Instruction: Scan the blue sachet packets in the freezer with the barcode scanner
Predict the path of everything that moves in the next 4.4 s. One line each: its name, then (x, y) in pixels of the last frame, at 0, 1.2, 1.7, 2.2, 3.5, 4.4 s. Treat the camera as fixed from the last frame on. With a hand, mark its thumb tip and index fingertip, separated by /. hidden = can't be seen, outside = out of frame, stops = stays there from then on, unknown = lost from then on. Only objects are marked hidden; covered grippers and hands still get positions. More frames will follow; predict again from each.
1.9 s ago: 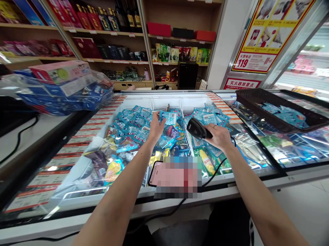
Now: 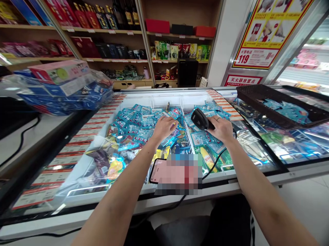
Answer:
black barcode scanner: (201, 120) (212, 110) (217, 108) (207, 108) (195, 118) (194, 118)
blue sachet packet: hidden hidden (193, 123) (184, 124) (164, 118) (167, 118)
left hand: (177, 125)/(178, 124) (205, 147)/(213, 136) (211, 142)/(211, 130) (198, 133)/(200, 125) (166, 119)/(159, 115) (164, 120)/(164, 121)
right hand: (208, 126)/(207, 119) (215, 118)/(219, 112) (217, 116)/(222, 111) (210, 117)/(213, 111) (200, 124)/(201, 118) (200, 124)/(200, 118)

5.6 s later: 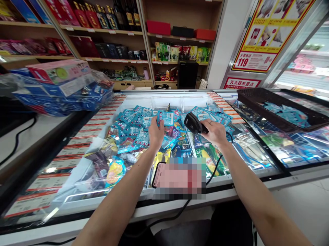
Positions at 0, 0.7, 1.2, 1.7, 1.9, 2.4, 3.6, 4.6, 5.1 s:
black barcode scanner: (194, 124) (196, 122) (200, 118) (200, 117) (200, 118) (198, 121) (197, 121) stops
blue sachet packet: (166, 119) (149, 123) stops
blue sachet packet: hidden (180, 118) (180, 118) (180, 118) (180, 118) (181, 119) (178, 120) (168, 114) (171, 116)
left hand: (164, 121)/(160, 117) (171, 129)/(173, 127) (176, 128)/(179, 124) (183, 127)/(182, 126) (180, 125)/(178, 122) (180, 124)/(175, 123) (176, 123)/(169, 114) (163, 116)/(161, 116) (164, 117)/(161, 114)
right hand: (201, 129)/(200, 123) (203, 127)/(203, 122) (206, 126)/(207, 120) (205, 125)/(206, 120) (205, 126)/(206, 120) (204, 127)/(204, 122) (203, 128)/(203, 122) stops

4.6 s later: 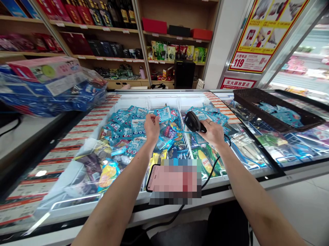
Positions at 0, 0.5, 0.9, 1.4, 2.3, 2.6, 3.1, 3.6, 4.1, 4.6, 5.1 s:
black barcode scanner: (193, 122) (192, 124) (190, 123) (187, 123) (187, 123) (187, 123) (195, 118) (198, 115) (198, 117) (197, 118) (196, 118)
blue sachet packet: (163, 115) (166, 116) (167, 117) (167, 117) (169, 118) (169, 118) (140, 127) stops
blue sachet packet: hidden hidden hidden hidden hidden hidden hidden hidden (181, 127) (179, 128) (172, 123)
left hand: (158, 116)/(156, 116) (159, 118)/(157, 115) (159, 118)/(158, 115) (160, 118)/(158, 115) (162, 119)/(160, 116) (162, 119)/(159, 116) (163, 118)/(158, 107) (175, 127)/(177, 121) (181, 134)/(183, 133) (179, 129)/(177, 124) (171, 123)/(167, 115)
right hand: (199, 128)/(200, 123) (198, 129)/(198, 124) (196, 130)/(196, 124) (195, 128)/(194, 122) (194, 129)/(194, 122) (194, 129)/(194, 122) (201, 124)/(200, 118) (204, 122)/(205, 117) (203, 124)/(204, 118) stops

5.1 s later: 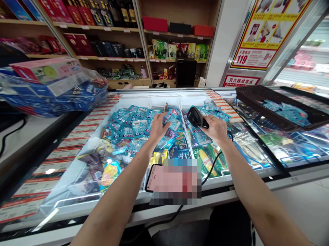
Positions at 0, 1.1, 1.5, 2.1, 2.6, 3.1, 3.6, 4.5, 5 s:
black barcode scanner: (196, 118) (189, 124) (188, 123) (200, 115) (201, 115) (200, 115) (198, 116) (192, 123) (191, 124)
blue sachet packet: (172, 122) (169, 116) (168, 116) (138, 128) stops
blue sachet packet: hidden hidden hidden hidden hidden (181, 128) (177, 124) (172, 116) (172, 117)
left hand: (170, 122)/(167, 114) (163, 120)/(159, 110) (163, 119)/(159, 110) (163, 121)/(165, 115) (178, 129)/(182, 123) (186, 135)/(184, 135) (180, 127)/(174, 119) (169, 119)/(167, 116) (169, 119)/(167, 115)
right hand: (202, 125)/(203, 119) (195, 130)/(196, 123) (195, 129)/(195, 122) (206, 123)/(207, 117) (206, 123)/(208, 116) (205, 123)/(206, 117) (204, 123)/(205, 117) (199, 129)/(198, 123) (198, 130)/(197, 124)

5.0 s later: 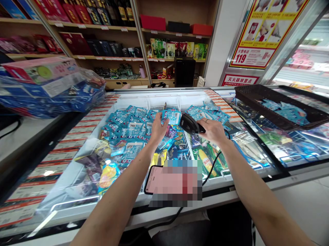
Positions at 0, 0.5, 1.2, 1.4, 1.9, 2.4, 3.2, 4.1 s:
black barcode scanner: (190, 124) (196, 118) (203, 112) (203, 113) (202, 114) (198, 116) stops
blue sachet packet: (171, 117) (162, 122) (149, 130) (149, 130) (149, 130) (149, 130) (149, 130) hidden
blue sachet packet: hidden hidden hidden hidden (189, 127) (185, 129) (173, 119) (167, 119)
right hand: (197, 130)/(197, 124) (203, 125)/(202, 119) (207, 121)/(210, 114) (207, 121)/(210, 115) (206, 122)/(209, 116) (204, 124)/(205, 118) stops

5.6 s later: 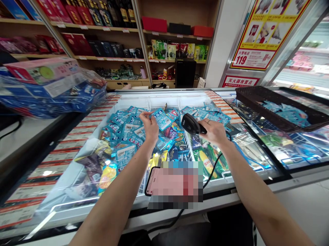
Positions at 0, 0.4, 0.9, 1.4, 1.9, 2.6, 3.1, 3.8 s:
black barcode scanner: (192, 124) (189, 129) (191, 126) (200, 115) (203, 116) (198, 119) (192, 124) (192, 125)
blue sachet packet: (162, 120) (162, 120) (157, 115) (140, 138) stops
blue sachet packet: hidden hidden hidden (190, 123) (190, 123) (181, 122) (175, 117) (175, 117)
left hand: (153, 115)/(150, 114) (153, 117)/(155, 114) (158, 116)/(154, 108) (175, 125)/(178, 125) (183, 133)/(189, 126) (178, 129)/(177, 117) (170, 123)/(172, 112) (170, 122)/(167, 111)
right hand: (200, 130)/(199, 124) (196, 134)/(195, 128) (198, 132)/(196, 125) (206, 124)/(208, 118) (208, 124)/(210, 118) (204, 126)/(204, 120) (199, 131)/(198, 124) (199, 131)/(198, 125)

